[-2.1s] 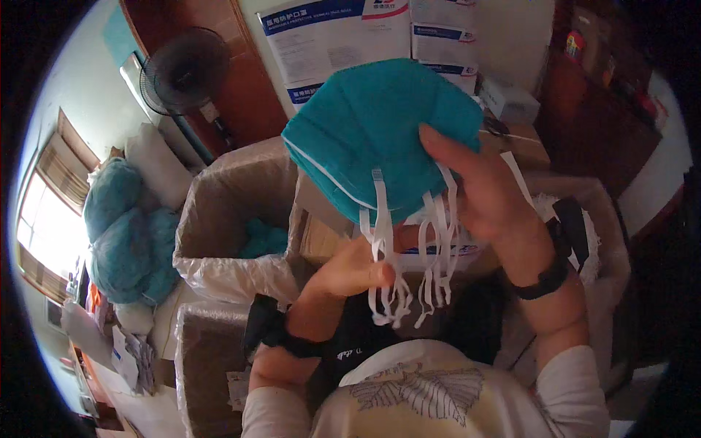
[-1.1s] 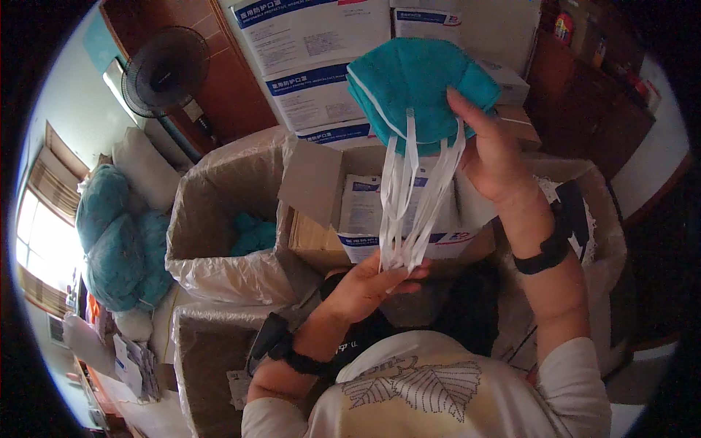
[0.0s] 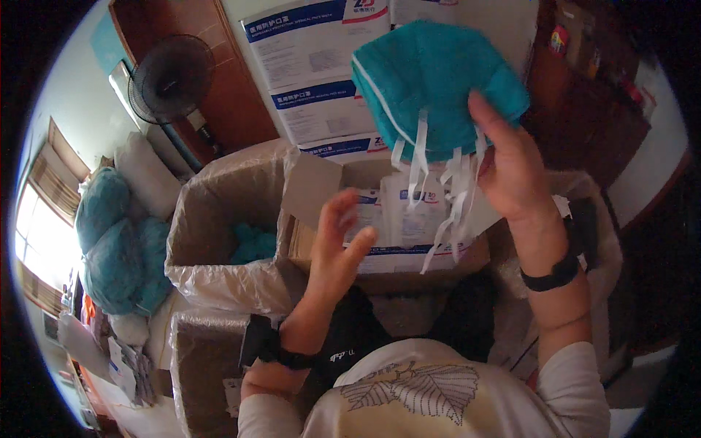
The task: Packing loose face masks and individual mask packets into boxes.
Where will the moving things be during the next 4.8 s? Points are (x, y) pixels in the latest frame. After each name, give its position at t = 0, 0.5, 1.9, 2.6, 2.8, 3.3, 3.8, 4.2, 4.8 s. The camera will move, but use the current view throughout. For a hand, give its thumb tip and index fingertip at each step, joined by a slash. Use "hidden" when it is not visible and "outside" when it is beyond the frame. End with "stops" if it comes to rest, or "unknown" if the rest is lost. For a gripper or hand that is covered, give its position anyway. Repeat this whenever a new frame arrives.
stack of teal face masks: (436, 88) (439, 90) (448, 104) (392, 122) (399, 127) (409, 133) (303, 278) (321, 283) (332, 265)
bunch of white mask straps: (444, 197) (425, 209) (430, 213) (428, 234) (425, 239) (388, 222) (345, 285) (340, 292) (346, 289)
left hand: (368, 225)/(354, 200) (399, 251)/(414, 245) (400, 283)/(410, 278) (451, 252)/(461, 211) (446, 263)/(455, 243) (376, 267)/(378, 269) (318, 255)/(335, 253) (332, 282)/(350, 276) (334, 276)/(350, 272)
right hand: (481, 96)/(458, 78) (485, 90)/(459, 74) (498, 103)/(472, 83) (436, 118)/(403, 107) (433, 122)/(412, 109) (438, 128)/(425, 127) (355, 303)/(350, 332) (351, 306)/(357, 299) (370, 278)/(368, 300)

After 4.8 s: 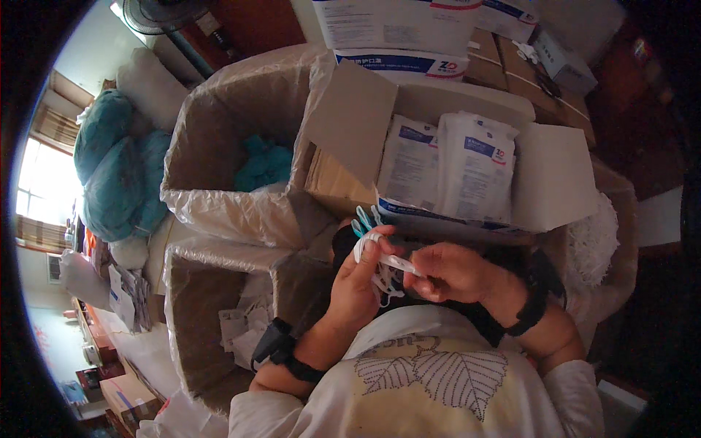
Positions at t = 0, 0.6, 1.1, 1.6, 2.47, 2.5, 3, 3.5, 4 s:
stack of teal face masks: (366, 223) (393, 258) (305, 253) (339, 247) (389, 246) (391, 248) (381, 266) (377, 267) (370, 236)
bunch of white mask straps: (381, 263) (383, 284) (352, 277) (374, 277) (365, 276) (365, 278) (359, 291) (358, 285) (333, 260)
left hand: (367, 241)/(387, 235) (383, 266)/(393, 288) (327, 244)/(342, 253) (357, 247)/(380, 239) (338, 241)/(355, 249) (335, 239)/(352, 251) (334, 245)/(352, 256) (334, 240)/(350, 249) (303, 225)/(318, 222)
right hand: (419, 257)/(409, 283) (422, 328)/(428, 327) (445, 300)/(440, 313) (379, 274)/(378, 263) (387, 283)/(391, 280) (387, 290)/(393, 284) (413, 310)/(414, 315) (417, 304)/(421, 319) (382, 292)/(382, 276)

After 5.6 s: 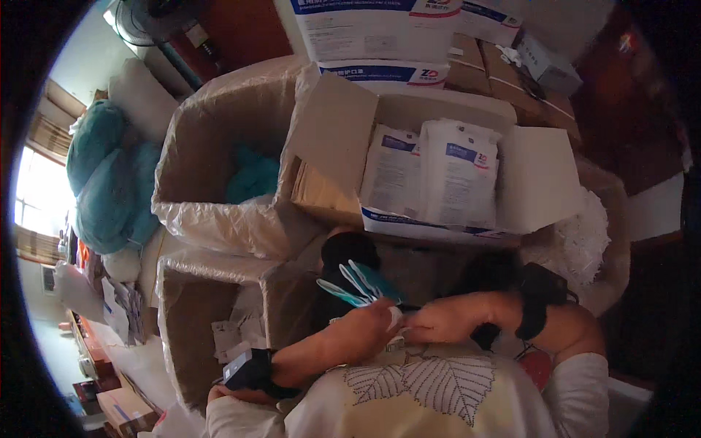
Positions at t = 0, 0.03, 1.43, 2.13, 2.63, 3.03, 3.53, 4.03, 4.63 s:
stack of teal face masks: (361, 287) (365, 286) (391, 248) (353, 248) (341, 250) (384, 261) (320, 228) (388, 244) (385, 252)
bunch of white mask straps: (394, 322) (397, 321) (351, 284) (353, 288) (356, 280) (350, 295) (304, 279) (345, 283) (352, 284)
left hand: (402, 332)/(395, 322) (403, 333)/(396, 324) (326, 252)/(347, 258) (336, 255)/(367, 239) (338, 259)/(360, 242) (340, 263)/(353, 277) (284, 241)/(295, 239) (321, 246)/(341, 255) (321, 253)/(343, 263)
right hand: (409, 338)/(416, 341) (412, 339)/(418, 342) (369, 301)/(368, 280) (360, 282)/(359, 294) (365, 276)/(357, 277) (381, 315)/(385, 321) (407, 288)/(406, 301) (355, 282)/(352, 269) (368, 295)/(367, 303)

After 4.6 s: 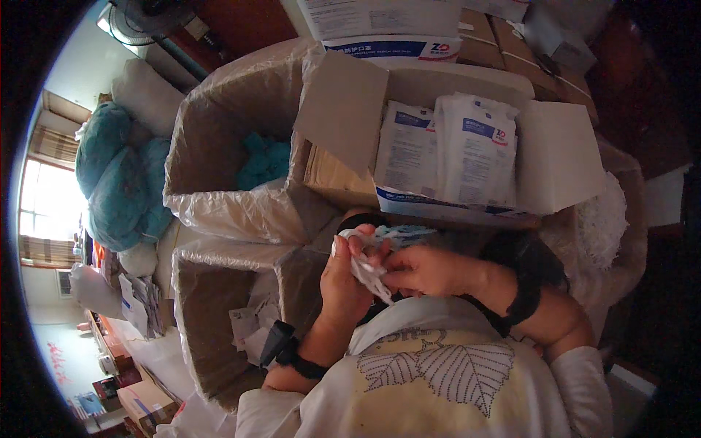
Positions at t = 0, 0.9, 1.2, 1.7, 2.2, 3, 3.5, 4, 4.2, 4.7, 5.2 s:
stack of teal face masks: (401, 234) (374, 268) (407, 245) (412, 303) (416, 294) (399, 300) (327, 284) (339, 313) (348, 316) (396, 317) (397, 315)
bunch of white mask straps: (367, 269) (364, 297) (366, 283) (388, 223) (399, 236) (401, 240) (505, 263) (366, 260) (369, 273) (411, 264) (431, 295)
left hand: (333, 237)/(357, 247) (337, 249)/(349, 271) (338, 238)/(351, 250) (267, 202)/(307, 190) (410, 270)/(406, 261) (392, 256)/(380, 257) (311, 243)/(332, 249) (368, 265)/(397, 287) (370, 272)/(406, 295) (395, 266)/(390, 233) (396, 279)/(391, 276)
right hand: (384, 280)/(383, 288) (466, 262)/(457, 270) (430, 282)/(438, 227) (416, 296)/(402, 266) (408, 286)/(408, 262) (402, 276)/(414, 278) (509, 292)/(510, 286) (391, 307)/(384, 277) (386, 311)/(390, 286) (410, 296)/(420, 288) (438, 317)/(441, 305)

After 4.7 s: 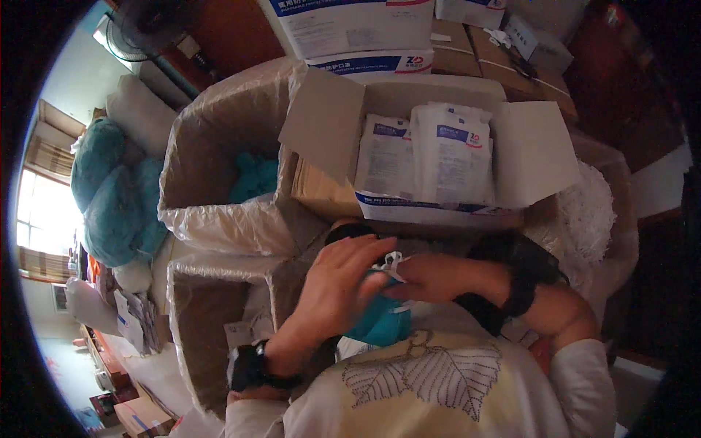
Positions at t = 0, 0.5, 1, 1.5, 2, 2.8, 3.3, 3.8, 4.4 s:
stack of teal face masks: (379, 315) (382, 315) (389, 321) (415, 316) (406, 308) (407, 295) (248, 198) hidden hidden
bunch of white mask straps: (392, 265) (414, 294) (384, 281) (439, 303) (436, 289) (536, 273) (491, 290) hidden hidden
left hand: (374, 264)/(368, 235) (379, 280)/(374, 278) (381, 283)/(384, 289) (412, 289)/(410, 302) (400, 281)/(400, 292) (392, 273)/(393, 287) (233, 212)/(248, 199) (268, 200)/(277, 197) (406, 132)/(409, 134)
right hand: (392, 295)/(403, 288) (422, 314)/(425, 304) (391, 291)/(377, 292) (442, 311)/(433, 316) (443, 302)/(428, 299) (525, 266)/(514, 277) (492, 276)/(485, 274) (615, 217)/(612, 215) (441, 149)/(461, 127)

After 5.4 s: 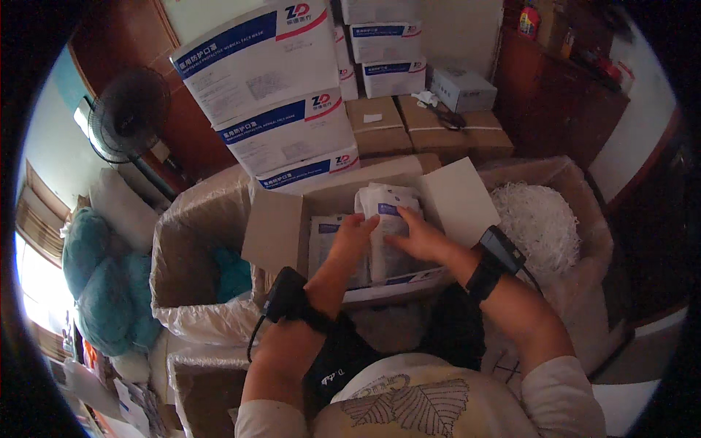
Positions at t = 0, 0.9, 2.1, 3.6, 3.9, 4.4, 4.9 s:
stack of white sealed mask packets: (390, 228) (299, 248) (274, 331) (340, 368) (346, 375) (349, 386) (346, 379)
left hand: (378, 221)/(365, 217) (264, 265)/(269, 245) (256, 347)/(254, 336) (324, 348)/(319, 346) (329, 356)/(324, 352) (346, 354)/(350, 360) (345, 349)/(340, 352)
right hand: (388, 239)/(400, 208) (368, 282)/(361, 246) (314, 362)/(327, 348) (341, 345)/(341, 330) (339, 355)/(346, 343) (365, 382)/(365, 379) (356, 370)/(361, 355)

